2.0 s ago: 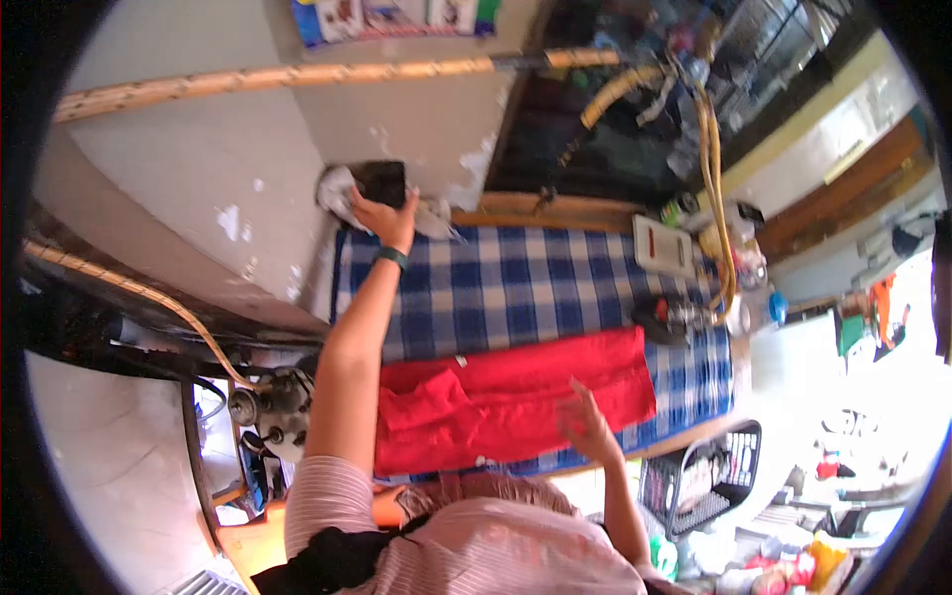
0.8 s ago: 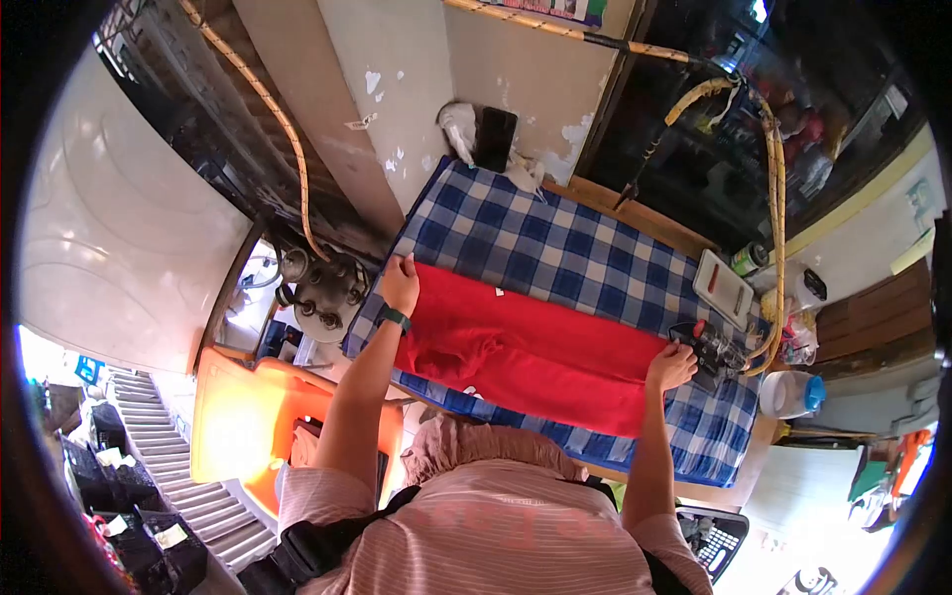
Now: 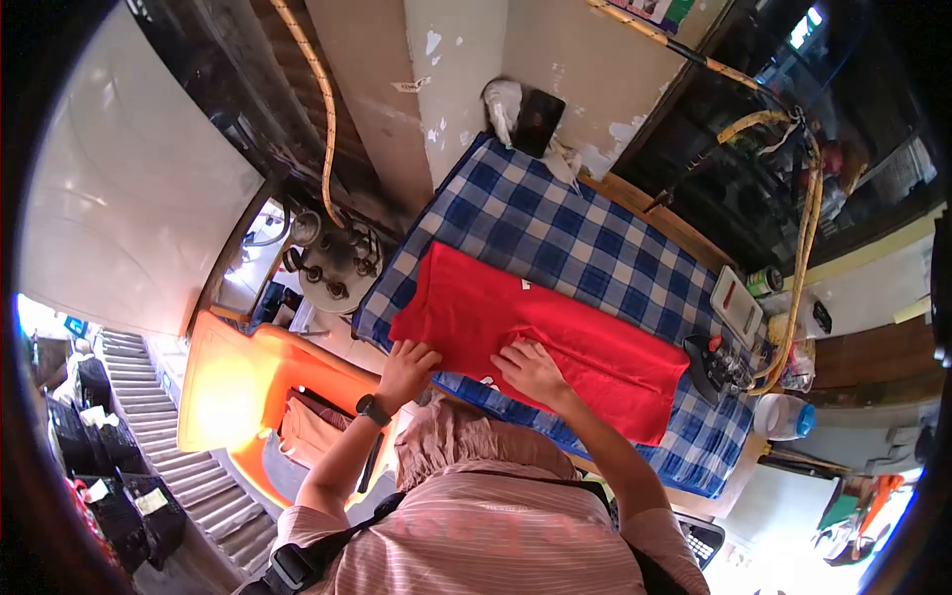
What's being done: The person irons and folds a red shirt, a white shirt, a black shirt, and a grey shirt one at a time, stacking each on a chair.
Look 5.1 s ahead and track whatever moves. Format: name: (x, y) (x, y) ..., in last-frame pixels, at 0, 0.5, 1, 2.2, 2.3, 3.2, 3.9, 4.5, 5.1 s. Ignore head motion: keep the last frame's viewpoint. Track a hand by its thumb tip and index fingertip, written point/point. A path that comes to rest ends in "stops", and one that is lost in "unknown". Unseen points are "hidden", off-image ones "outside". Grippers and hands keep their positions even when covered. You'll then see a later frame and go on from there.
red T-shirt with white lettering: (538, 342) (551, 341) (544, 346) (545, 348) (543, 348) (522, 349) (522, 349) (522, 349) (534, 365)
black steam iron: (716, 367) (716, 367) (716, 367) (716, 367) (716, 367) (716, 363) (556, 333) (561, 340) (451, 309)
left hand: (432, 365)/(434, 353) (476, 291)/(489, 306) (443, 279)/(437, 289) (539, 335)/(542, 328) (544, 336)/(544, 330) (560, 357)/(551, 325) (481, 279)/(468, 251) (432, 306)/(421, 301) (398, 325)/(388, 324)
right hand: (506, 370)/(496, 353) (503, 354)/(496, 343) (504, 284)/(514, 272) (681, 387)/(686, 393) (679, 391)/(683, 396) (726, 364)/(724, 343) (567, 335)/(570, 314) (573, 345)/(578, 317) (453, 307)/(463, 297)

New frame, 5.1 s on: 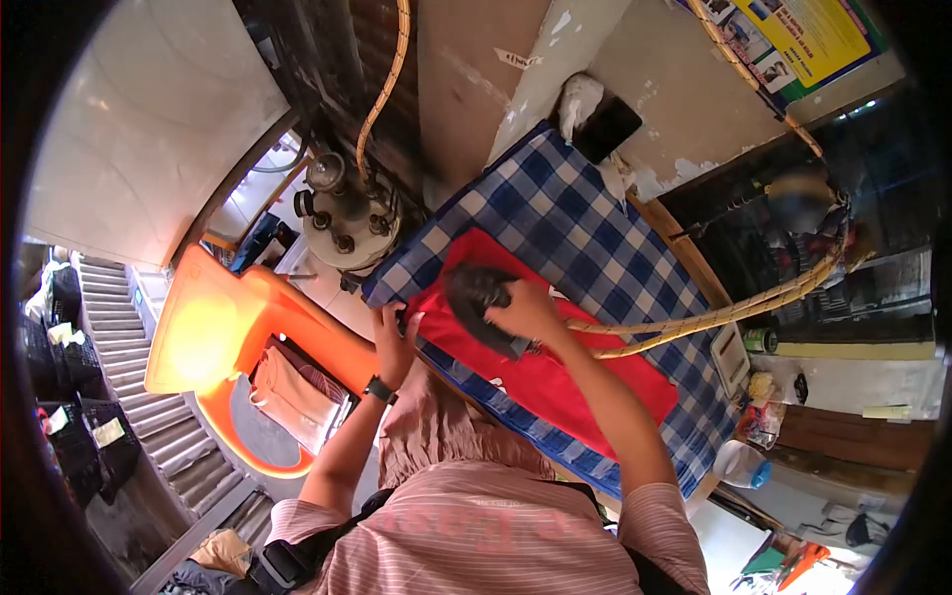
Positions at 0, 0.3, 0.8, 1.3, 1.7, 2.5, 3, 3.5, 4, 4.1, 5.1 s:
red T-shirt with white lettering: (533, 364) (530, 356) (540, 343) (570, 374) (570, 374) (553, 351) (510, 325) (559, 366) (604, 410) (599, 407) (583, 418)
black steam iron: (485, 308) (498, 331) (559, 415) (664, 420) (702, 430) (702, 430) (702, 430) (702, 430) (694, 429) (694, 428) (612, 380)
left hand: (419, 309)/(407, 306) (406, 310)/(402, 311) (408, 306)/(402, 311) (448, 334)/(417, 323) (567, 383)/(562, 355) (556, 414)/(571, 370) (460, 256)/(481, 259) (505, 282)/(511, 272) (610, 342)/(593, 335) (600, 329)/(587, 325) (517, 406)/(511, 397)
right hand: (490, 308)/(499, 297) (509, 331)/(518, 297) (565, 428)/(569, 400) (675, 414)/(675, 416) (687, 423)/(695, 430) (660, 404)/(676, 391) (589, 356)/(602, 344) (625, 388)/(633, 386) (702, 430)/(715, 406) (701, 427)/(711, 405) (607, 372)/(618, 358)

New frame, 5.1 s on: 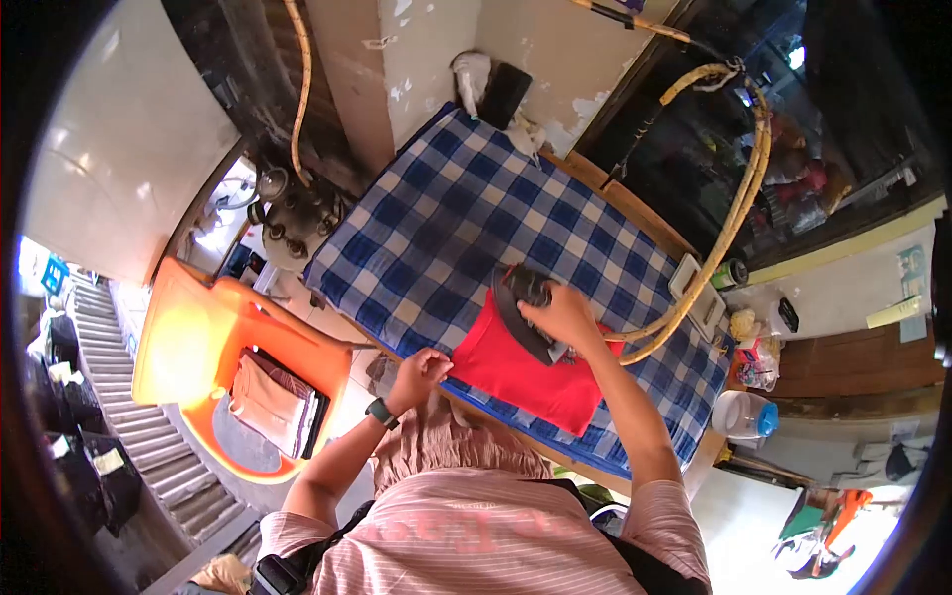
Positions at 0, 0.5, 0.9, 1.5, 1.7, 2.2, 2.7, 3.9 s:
red T-shirt with white lettering: (524, 369) (530, 351) (549, 362) (581, 365) (591, 380) (551, 359) (534, 354) (527, 369)
black steam iron: (530, 309) (577, 378) (663, 377) (721, 456) (721, 456) (659, 378) (595, 364) (533, 321)
left hand: (448, 361)/(443, 354) (453, 358)/(449, 364) (462, 353)/(455, 347) (518, 265)/(573, 262) (455, 243)/(515, 237) (472, 320)/(460, 319) (469, 322)/(458, 308) (415, 318)/(404, 305)
right hand: (522, 302)/(539, 292) (579, 366)/(596, 363) (677, 349)/(694, 353) (622, 425)/(630, 414) (628, 455)/(611, 449) (673, 375)/(679, 360) (608, 360)/(616, 342) (539, 313)/(548, 305)

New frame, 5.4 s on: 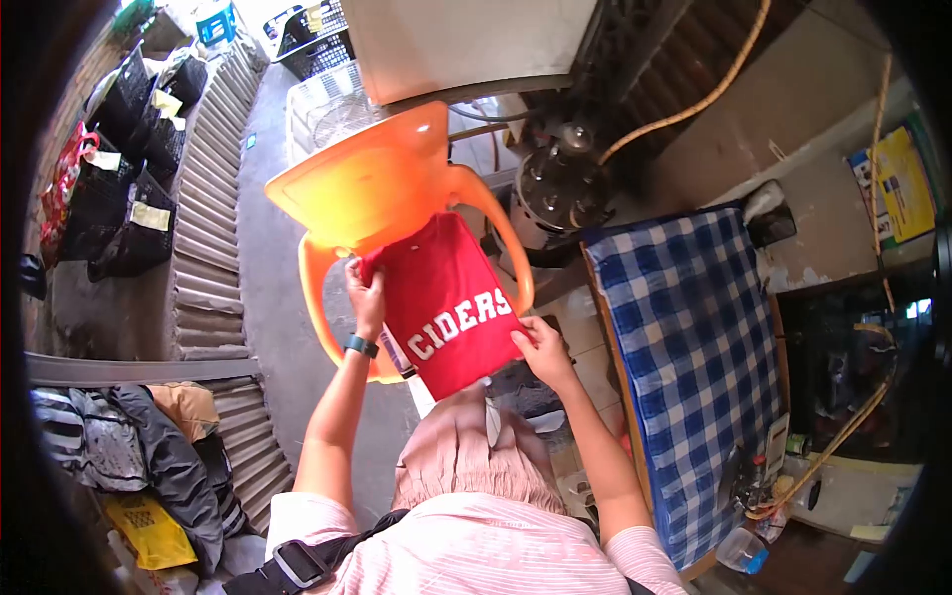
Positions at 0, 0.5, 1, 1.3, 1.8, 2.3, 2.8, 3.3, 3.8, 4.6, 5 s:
red T-shirt with white lettering: (449, 305) (419, 299) stops
white T-shirt: hidden hidden outside outside (550, 592) outside (735, 575) (728, 435) (768, 439) (827, 408) (763, 412)
left hand: (382, 263)/(369, 254) (401, 338)/(399, 329) (470, 374)/(467, 370) (580, 478)/(579, 472) (581, 528)/(584, 521) (606, 594)/(608, 588) (768, 548)/(773, 543) (684, 387)/(697, 378) (752, 406)/(763, 402) (814, 451)/(836, 429) (761, 485)/(767, 484)
right hand: (516, 331)/(516, 324) (500, 388)/(509, 376) (572, 497)/(576, 492) (613, 570)/(617, 569) (547, 584)/(533, 590) outside outside (704, 483)/(708, 482) (761, 436)/(776, 423) (840, 453)/(850, 445) (776, 455)/(775, 448)

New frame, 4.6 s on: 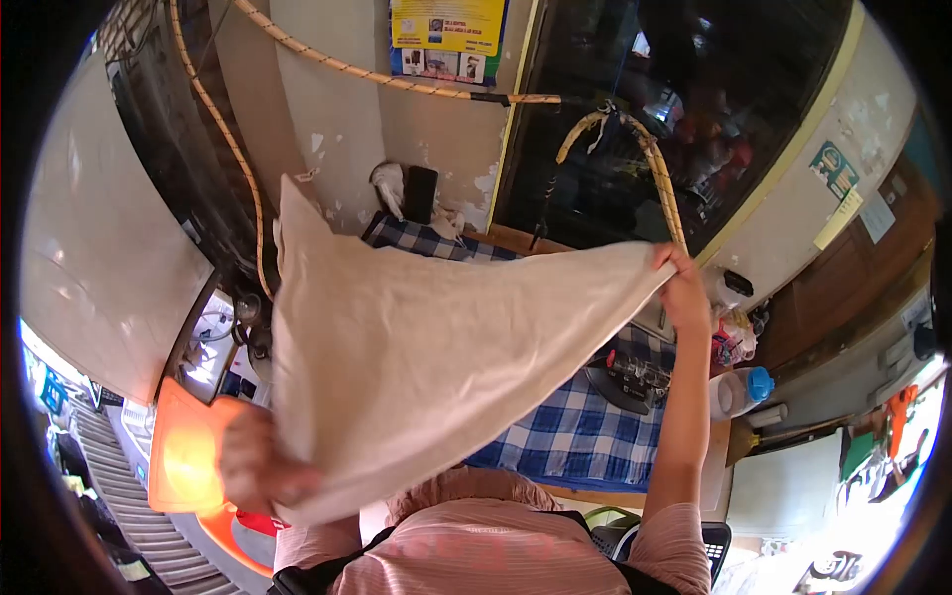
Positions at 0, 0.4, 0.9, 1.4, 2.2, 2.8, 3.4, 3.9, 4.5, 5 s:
black steam iron: (629, 378) (629, 378) (629, 378) (629, 378) (629, 378) (629, 378) (629, 378) (629, 378) (627, 359) (544, 456)
white T-shirt: (424, 357) (481, 377) (493, 389) (484, 305) (472, 332) (466, 340) (459, 351) stops
left hand: (305, 479)/(278, 451) (494, 466)/(520, 449) (430, 300)/(412, 300) (375, 173)/(372, 170) (360, 375)/(354, 371) (346, 390)/(346, 407) (457, 432)/(468, 395) (484, 447)/(501, 418) (502, 454)/(517, 425) (427, 443)/(433, 422)
right hand: (657, 276)/(653, 258) (618, 339)/(606, 338) (633, 340)/(630, 330) (685, 291)/(688, 290) (589, 409)/(600, 394) (592, 421)/(592, 422) (570, 419)/(572, 427) (592, 422)/(598, 412) (625, 347)/(630, 346) (553, 458)/(551, 431)

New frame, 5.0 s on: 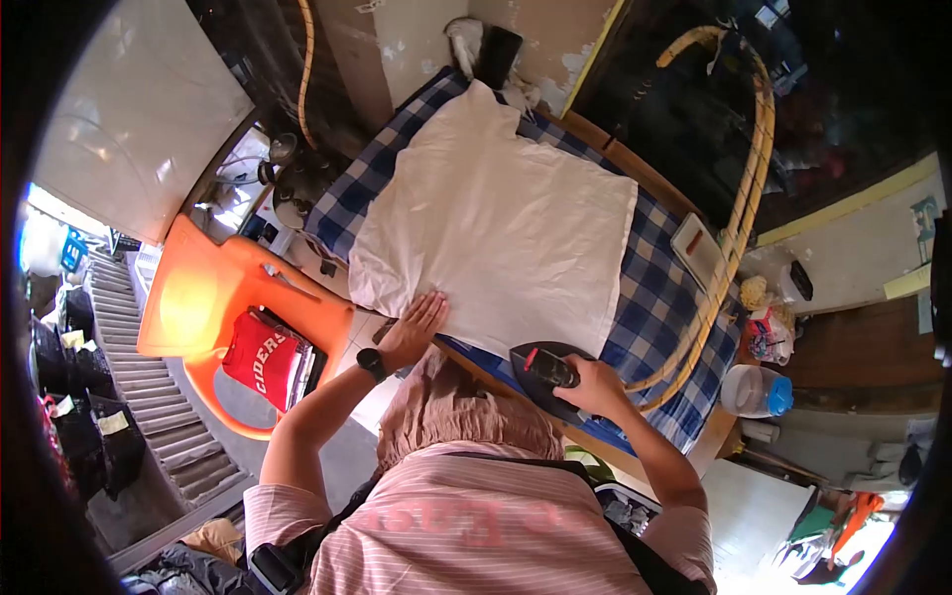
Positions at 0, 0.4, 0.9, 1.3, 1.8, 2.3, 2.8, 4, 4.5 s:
black steam iron: (550, 376) (525, 335) (359, 244) (537, 190) (566, 182) (421, 131) (402, 245) (669, 323) (669, 323)
white T-shirt: (494, 238) (489, 224) (468, 190) (484, 203) (483, 196) (488, 210) (488, 210) (485, 224) (508, 197)
left hand: (429, 322)/(443, 299) (353, 224)/(344, 227) (356, 149)/(356, 154) (432, 117)/(425, 127) (425, 110)/(421, 110) (384, 169)/(375, 170) (366, 183)/(357, 184) (322, 281)/(327, 276) (383, 180)/(375, 176)
right hand: (559, 383)/(567, 351) (531, 337)/(547, 319) (345, 248)/(361, 225) (542, 186)/(557, 187) (572, 177)/(578, 186) (413, 120)/(431, 123) (391, 235)/(415, 221) (582, 369)/(584, 355) (620, 277)/(631, 274)

